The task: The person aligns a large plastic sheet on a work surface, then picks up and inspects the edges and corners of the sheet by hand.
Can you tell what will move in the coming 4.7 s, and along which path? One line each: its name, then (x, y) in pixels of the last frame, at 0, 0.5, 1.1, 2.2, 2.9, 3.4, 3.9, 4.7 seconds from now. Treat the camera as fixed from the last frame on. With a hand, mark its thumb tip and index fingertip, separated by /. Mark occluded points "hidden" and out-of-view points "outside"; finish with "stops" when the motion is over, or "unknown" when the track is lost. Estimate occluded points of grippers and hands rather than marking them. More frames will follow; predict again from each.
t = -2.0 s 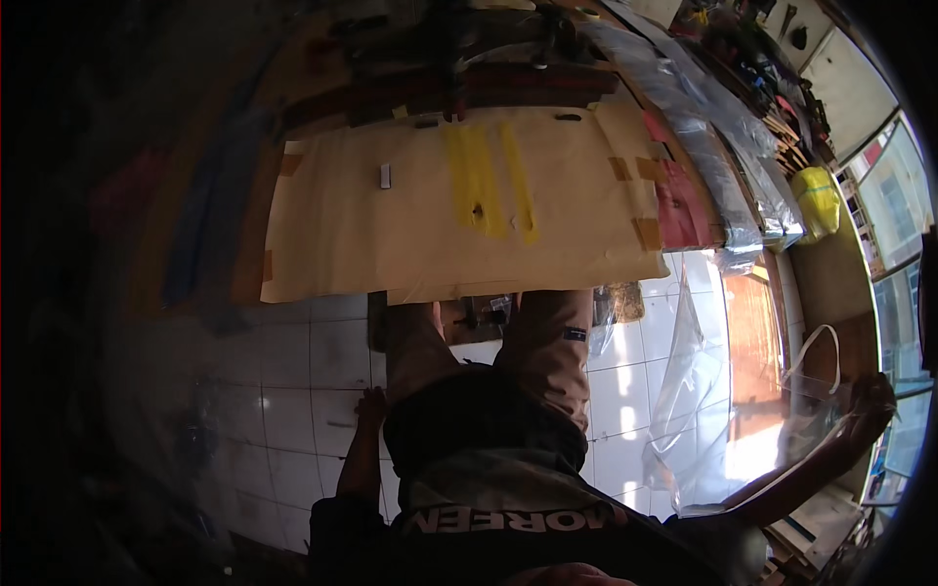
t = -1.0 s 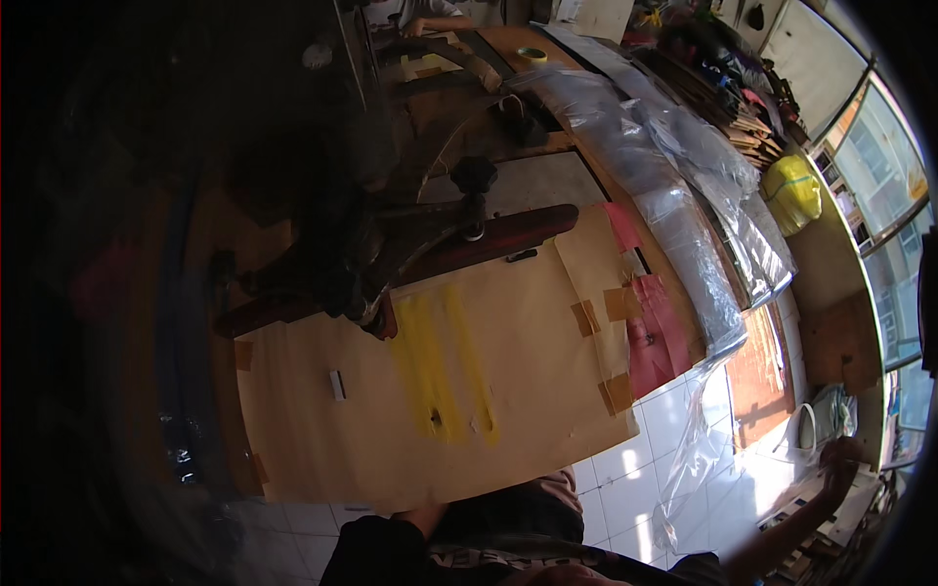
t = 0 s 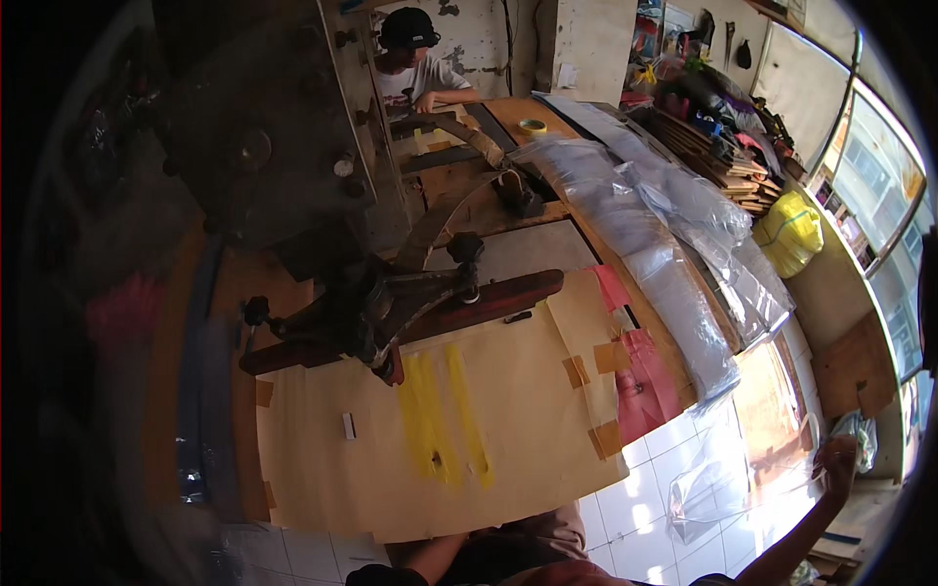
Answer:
clear plastic bag with white handles: (733, 476) (727, 523) outside outside outside (447, 585) outside (437, 579)
right hand: (831, 453)/(837, 445) (891, 432)/(891, 421) outside (689, 532)/(685, 515) (697, 535)/(682, 515) (660, 504)/(640, 485) (602, 505)/(620, 450) (580, 514)/(570, 504)

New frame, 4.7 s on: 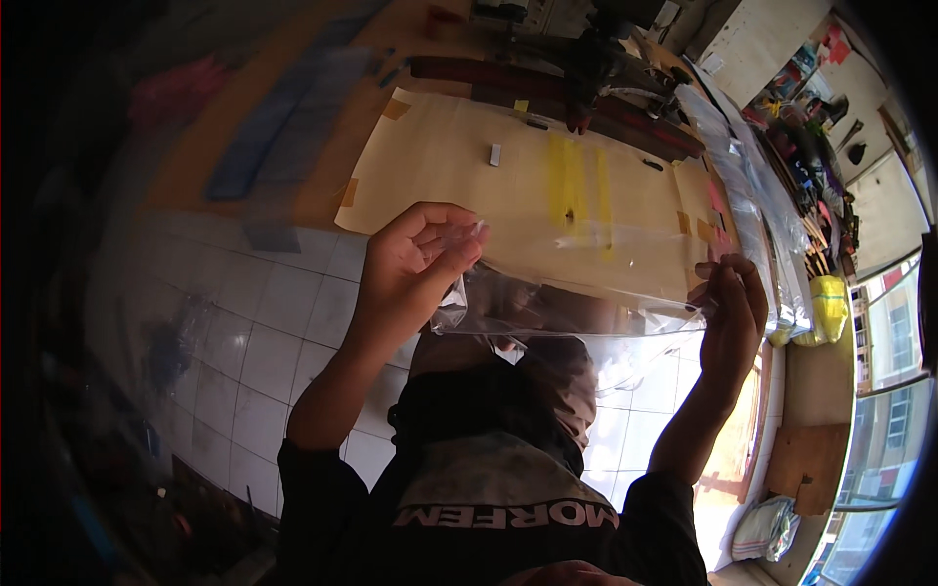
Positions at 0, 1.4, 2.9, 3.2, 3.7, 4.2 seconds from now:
clear plastic bag with white handles: (579, 300) (588, 305) (570, 330) (560, 314) stops
left hand: (474, 244)/(473, 223) (472, 268)/(477, 224) (449, 272)/(446, 243) (450, 265)/(449, 235) (433, 304)/(456, 246) (448, 269)/(445, 263)
right hand: (730, 268)/(723, 258) (762, 251)/(761, 236) (717, 317)/(742, 294) (703, 304)/(720, 278) (709, 305)/(740, 261) (710, 286)/(717, 272)

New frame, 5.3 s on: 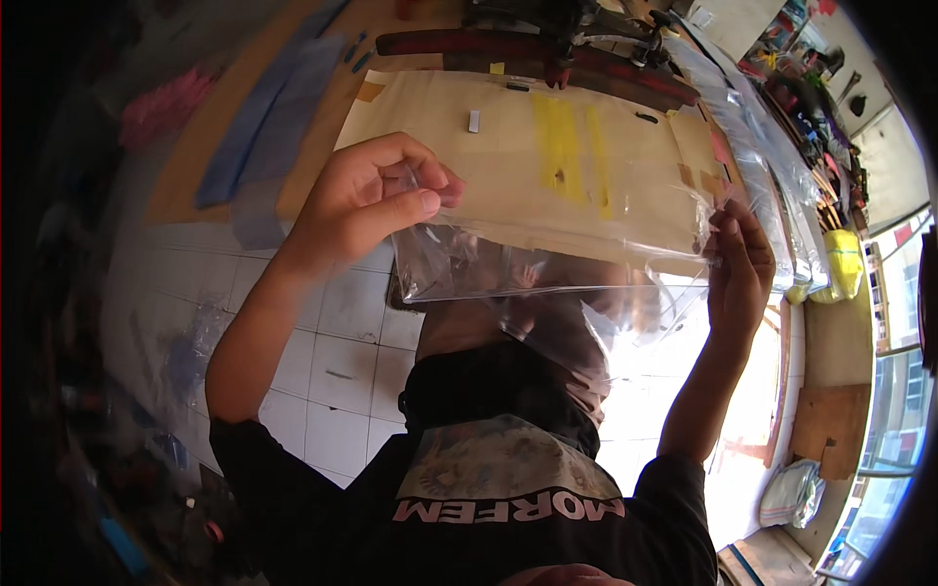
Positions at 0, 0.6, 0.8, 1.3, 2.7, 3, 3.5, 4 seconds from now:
clear plastic bag with white handles: (564, 264) (559, 268) (559, 265) (564, 260) (558, 247) (554, 238) (557, 250) (561, 249)
left hand: (433, 201)/(437, 192) (392, 190)/(405, 190) (383, 185)/(393, 184) (378, 187)/(384, 184) (414, 171)/(425, 182) (420, 162)/(431, 169) (435, 158)/(447, 156) (443, 148)/(460, 145)
right hand: (735, 219)/(730, 201) (712, 226)/(698, 204) (712, 226)/(698, 198) (715, 220)/(694, 202) (748, 216)/(730, 203) (743, 207)/(726, 193) (753, 210)/(741, 191) (755, 210)/(744, 192)

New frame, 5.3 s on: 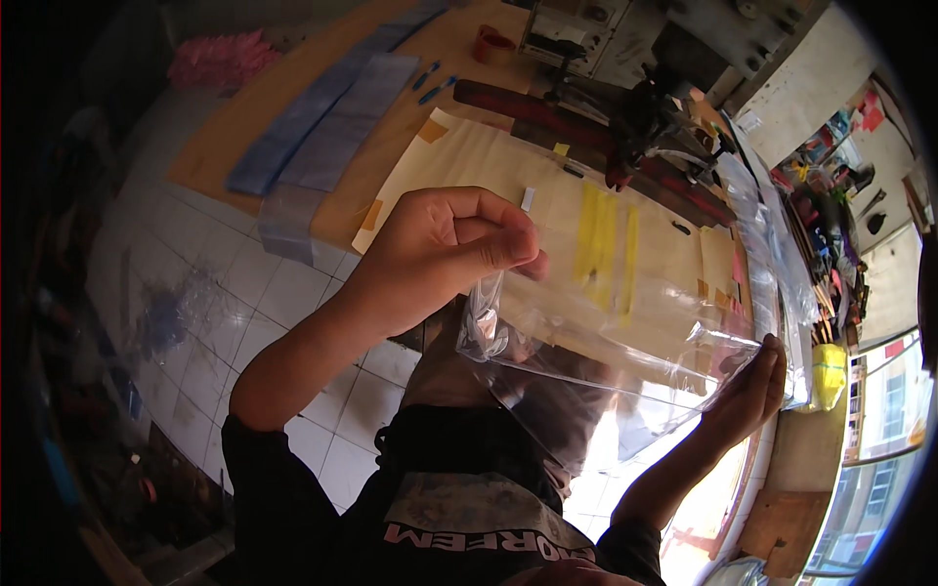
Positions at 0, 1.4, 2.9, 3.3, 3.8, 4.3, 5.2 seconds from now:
clear plastic bag with white handles: (598, 355) (595, 354) (604, 335) (601, 339) (597, 337) (602, 339) (619, 330)
left hand: (527, 240)/(535, 233) (514, 233)/(512, 243) (546, 208)/(558, 211) (548, 205)/(561, 215) (531, 194)/(551, 216) (507, 194)/(527, 210) (551, 242)/(575, 243)
right hand: (773, 351)/(768, 333) (761, 325)/(752, 310) (774, 324)/(766, 307) (773, 327)/(768, 309) (776, 323)/(768, 307) (772, 314)/(763, 299) (778, 318)/(774, 303)

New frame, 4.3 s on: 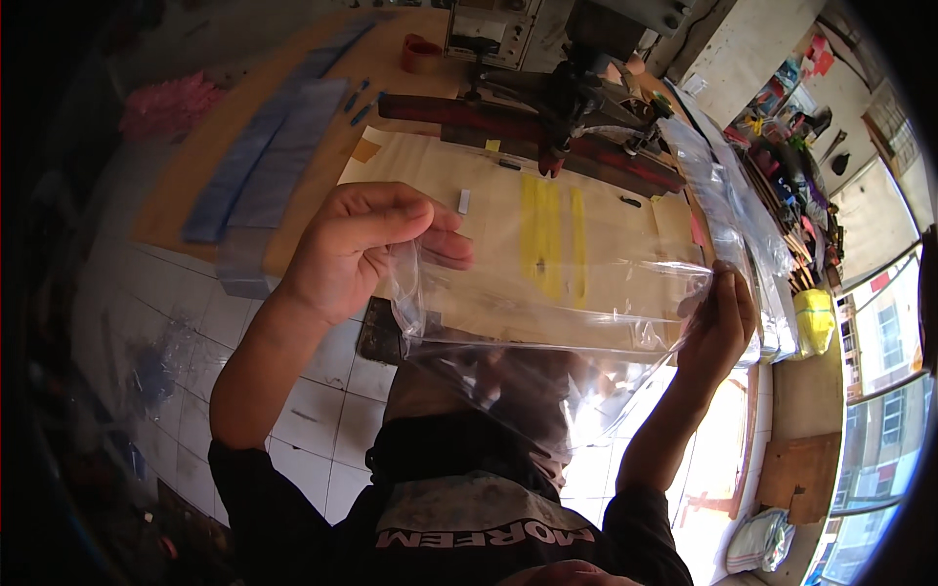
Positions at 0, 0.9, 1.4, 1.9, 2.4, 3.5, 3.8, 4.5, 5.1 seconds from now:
clear plastic bag with white handles: (545, 330) (565, 317) (578, 345) (575, 401) (613, 573) (631, 445) (573, 405) (557, 351) (566, 330)
left hand: (416, 206)/(439, 217) (461, 245)/(491, 241) (456, 294)/(513, 263) (580, 432)/(600, 434) (652, 505)/(658, 498) (444, 316)/(444, 300) (479, 255)/(489, 241) (480, 220)/(499, 217) (394, 166)/(414, 174)
right hand: (732, 273)/(720, 259) (740, 276)/(734, 261) (745, 263)/(737, 245) (719, 238)/(706, 234) (690, 263)/(677, 229) (795, 347)/(787, 324) (784, 320)/(779, 301) (766, 294)/(757, 287) (727, 282)/(726, 262)

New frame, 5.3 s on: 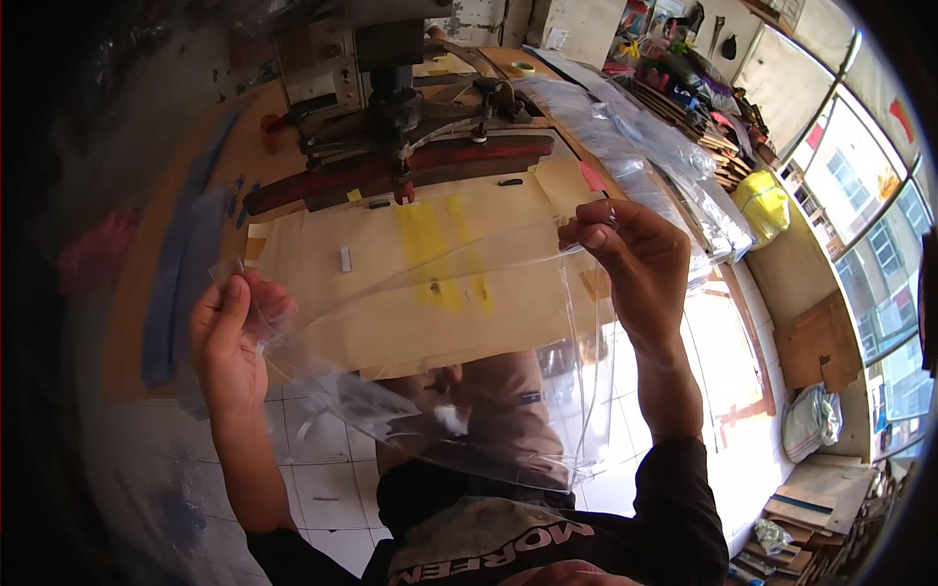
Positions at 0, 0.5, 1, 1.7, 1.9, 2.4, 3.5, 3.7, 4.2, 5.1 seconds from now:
clear plastic bag with white handles: (447, 352) (454, 347) (460, 354) (473, 357) (474, 361) (463, 359) (437, 360) (443, 354) (456, 336) (444, 351)
left hand: (234, 277)/(253, 269) (211, 283)/(230, 273) (192, 278)/(211, 269) (203, 315)/(222, 302) (216, 324)/(234, 313) (222, 319)/(241, 307) (263, 280)/(289, 271) (268, 267)/(292, 256) (247, 280)/(258, 270) (224, 276)/(240, 271)
right hand: (587, 225)/(580, 208) (587, 252)/(579, 203) (637, 273)/(602, 225) (621, 239)/(611, 234) (633, 234)/(619, 241) (632, 228)/(616, 194) (641, 200)/(625, 194) (635, 201)/(619, 193) (614, 210)/(601, 201) (607, 227)/(594, 196)

